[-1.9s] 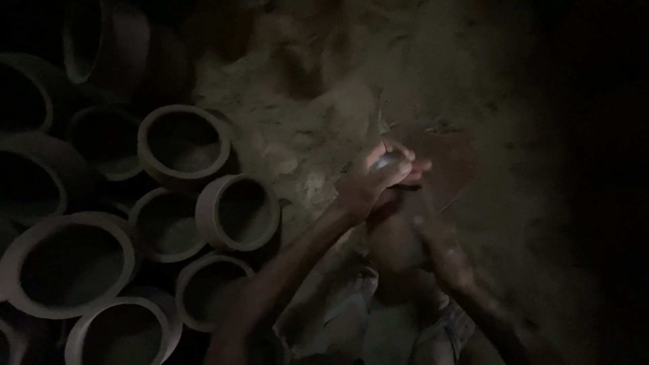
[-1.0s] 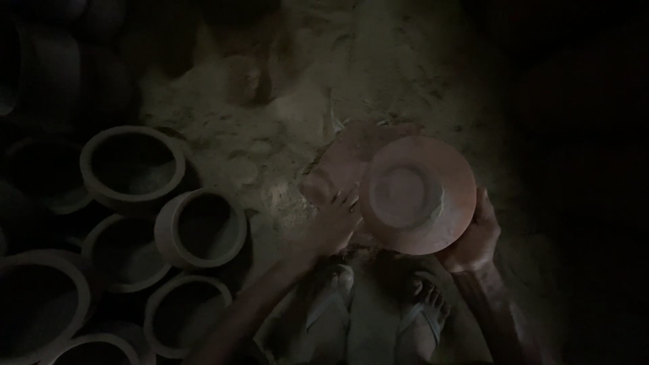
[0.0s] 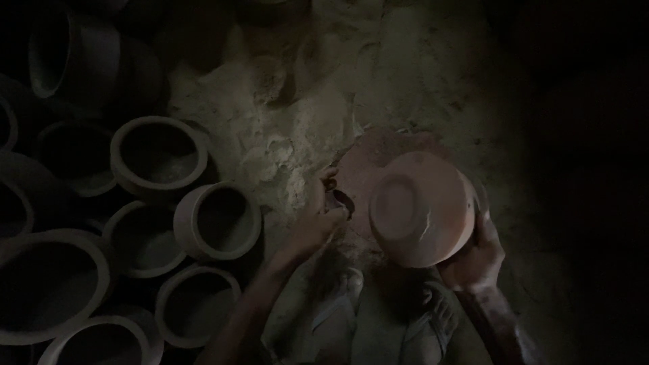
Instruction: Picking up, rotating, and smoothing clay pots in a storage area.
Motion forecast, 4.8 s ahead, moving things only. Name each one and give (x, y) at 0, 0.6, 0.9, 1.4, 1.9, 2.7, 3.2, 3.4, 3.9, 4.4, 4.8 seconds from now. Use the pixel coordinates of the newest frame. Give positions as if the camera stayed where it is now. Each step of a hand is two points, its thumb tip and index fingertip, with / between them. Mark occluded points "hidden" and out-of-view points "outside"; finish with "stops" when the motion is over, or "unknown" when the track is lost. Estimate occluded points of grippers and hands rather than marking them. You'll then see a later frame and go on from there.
reddish clay pot with footed base: (422, 210) (412, 218) (401, 218) (395, 218) (392, 207) (396, 203) (389, 201) (390, 198) (389, 194) (396, 196) (399, 195)
small metal ring scraper: (339, 202) (343, 193) (329, 194) (339, 204) (346, 228) (365, 189) (349, 206) (360, 198) (360, 203) (382, 188) (369, 193)
left hand: (347, 210)/(331, 169) (331, 182)/(351, 170) (341, 196)/(342, 173) (327, 191)/(349, 188) (336, 224)/(333, 220) (378, 200)/(362, 167) (366, 214)/(352, 189) (374, 207)/(366, 181) (377, 209)/(367, 189) (389, 204)/(386, 171) (385, 202)/(380, 176)
right hand: (489, 211)/(455, 191) (476, 221)/(444, 204) (461, 205)/(428, 194) (418, 167)/(400, 176) (387, 145)/(379, 154) (419, 172)/(418, 167) (404, 170)/(391, 163) (408, 165)/(391, 162) (406, 169)/(391, 167) (407, 169)/(393, 163) (407, 185)/(404, 166)

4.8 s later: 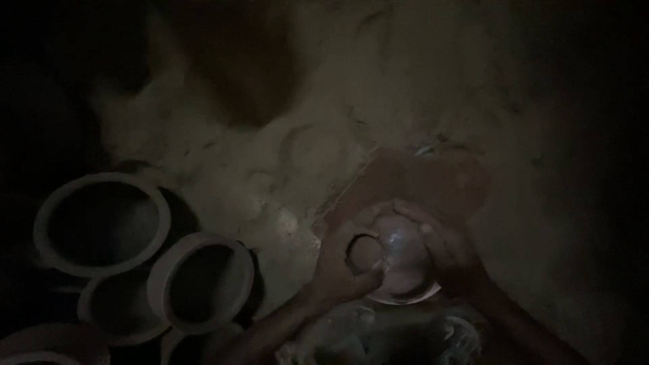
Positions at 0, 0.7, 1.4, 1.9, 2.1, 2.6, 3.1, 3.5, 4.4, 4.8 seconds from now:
reddish clay pot with footed base: (403, 255) (409, 266) (415, 262) (414, 264) (409, 261) (381, 282) (398, 286) (491, 270) (457, 283) (480, 296)
small metal ring scraper: (364, 253) (414, 254) (383, 251) (421, 250) (436, 256) (313, 249) (330, 245) (339, 253) (365, 277) outside
left hand: (384, 265)/(379, 231) (434, 263)/(427, 228) (403, 265)/(395, 217) (445, 268)/(438, 227) (450, 278)/(442, 233) (314, 247)/(336, 222) (352, 276)/(356, 226) (375, 219)/(377, 202) (374, 314)/(385, 223) outside
right hand: (414, 240)/(412, 216) (428, 224)/(407, 198) (443, 219)/(421, 194) (444, 215)/(432, 181) (460, 211)/(442, 177) (398, 294)/(421, 238) (482, 290)/(440, 250) (611, 305)/(547, 257) (578, 309)/(513, 250) (620, 332)/(552, 270)

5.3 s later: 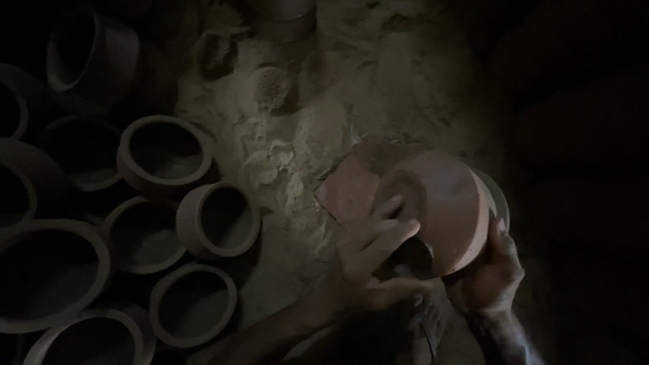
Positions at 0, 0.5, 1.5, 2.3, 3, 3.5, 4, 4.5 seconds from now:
reddish clay pot with footed base: (438, 214) (434, 210) (430, 223) (437, 228) (437, 213) (444, 212) (443, 208) (425, 211)
small metal ring scraper: (409, 260) (389, 210) (397, 261) (364, 195) (404, 274) (386, 240) (371, 197) (362, 157)
left hand: (433, 294)/(416, 224) (409, 234)/(390, 178) (422, 287)/(406, 220) (346, 187)/(368, 166) (422, 306)/(406, 240) (407, 279)/(383, 203) (387, 213)/(385, 166) (361, 160)/(377, 137)
right hand: (505, 221)/(467, 197) (473, 240)/(452, 217) (494, 225)/(454, 197) (506, 242)/(473, 222) (514, 213)/(471, 189) (485, 250)/(467, 215) (460, 258)/(455, 256) (481, 246)/(451, 232)

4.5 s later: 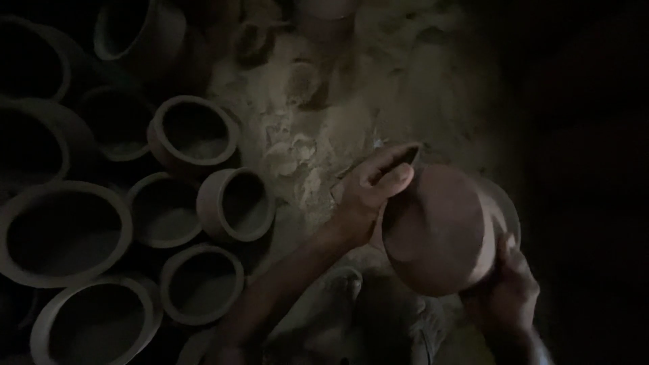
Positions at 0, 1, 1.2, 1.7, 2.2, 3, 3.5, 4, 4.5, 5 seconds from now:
reddish clay pot with footed base: (446, 229) (472, 225) (474, 226) (439, 230) (468, 223) (457, 234) (442, 240) (456, 230) (463, 231) (457, 249)
small metal ring scraper: (400, 165) (400, 254) (397, 241) (370, 185) (426, 274) (410, 263) (375, 203) (402, 276) (415, 285) (430, 228)
left hand: (401, 167)/(414, 148) (420, 290)/(402, 213) (414, 273)/(398, 202) (376, 196)/(379, 161) (446, 312)/(428, 242) (430, 291)/(417, 223) (352, 195)/(381, 195) (409, 304)/(401, 239) (431, 318)/(423, 255) (450, 261)/(440, 198)
right hand: (502, 271)/(470, 253) (515, 271)/(479, 251) (491, 287)/(465, 278) (503, 258)/(463, 236) (526, 271)/(488, 235) (527, 249)/(485, 218) (515, 231)/(479, 210) (530, 246)/(499, 225) (543, 248)/(497, 210) (505, 269)/(470, 234)

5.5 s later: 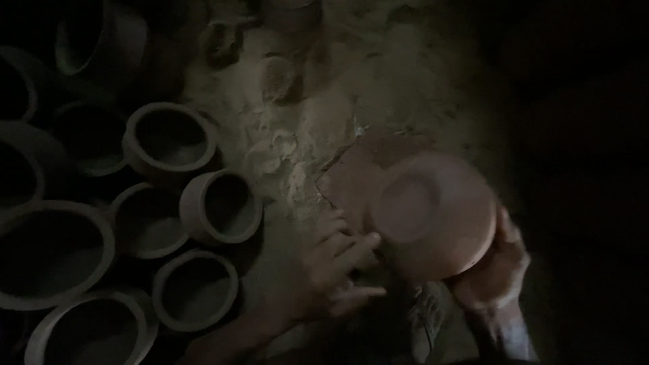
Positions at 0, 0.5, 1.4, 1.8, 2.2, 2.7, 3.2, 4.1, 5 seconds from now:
reddish clay pot with footed base: (433, 216) (431, 217) (435, 216) (433, 213) (449, 213) (451, 216) (449, 203) (440, 197) (445, 197)
small metal ring scraper: (367, 270) (407, 262) (392, 274) (339, 184) (383, 223) (388, 225) (338, 191) (431, 232) (461, 249)
left hand: (385, 297)/(376, 236) (432, 291)/(423, 225) (401, 292)/(397, 232) (315, 181)/(352, 168) (395, 260)/(388, 179) (413, 263)/(398, 190) (333, 208)/(340, 160) (444, 272)/(436, 194) (475, 290)/(465, 210)
right hand: (501, 211)/(458, 196) (502, 222)/(464, 196) (508, 208)/(469, 187) (492, 214)/(465, 199) (488, 226)/(460, 208) (499, 218)/(465, 200) (531, 191)/(474, 170) (518, 205)/(467, 173) (520, 211)/(476, 188)

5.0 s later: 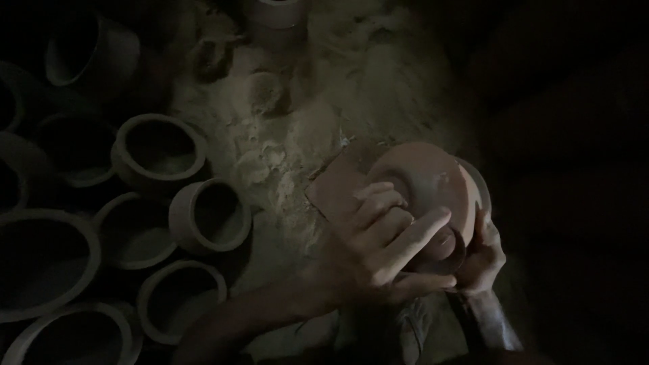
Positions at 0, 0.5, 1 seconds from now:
reddish clay pot with footed base: (426, 205) (426, 194) (424, 219)
small metal ring scraper: (438, 249) (395, 284) (390, 148)
left hand: (453, 289)/(440, 213) (417, 306)/(410, 242) (409, 170)/(407, 129)
right hand: (494, 216)/(454, 195) (501, 206)/(461, 178) (474, 240)/(444, 214)

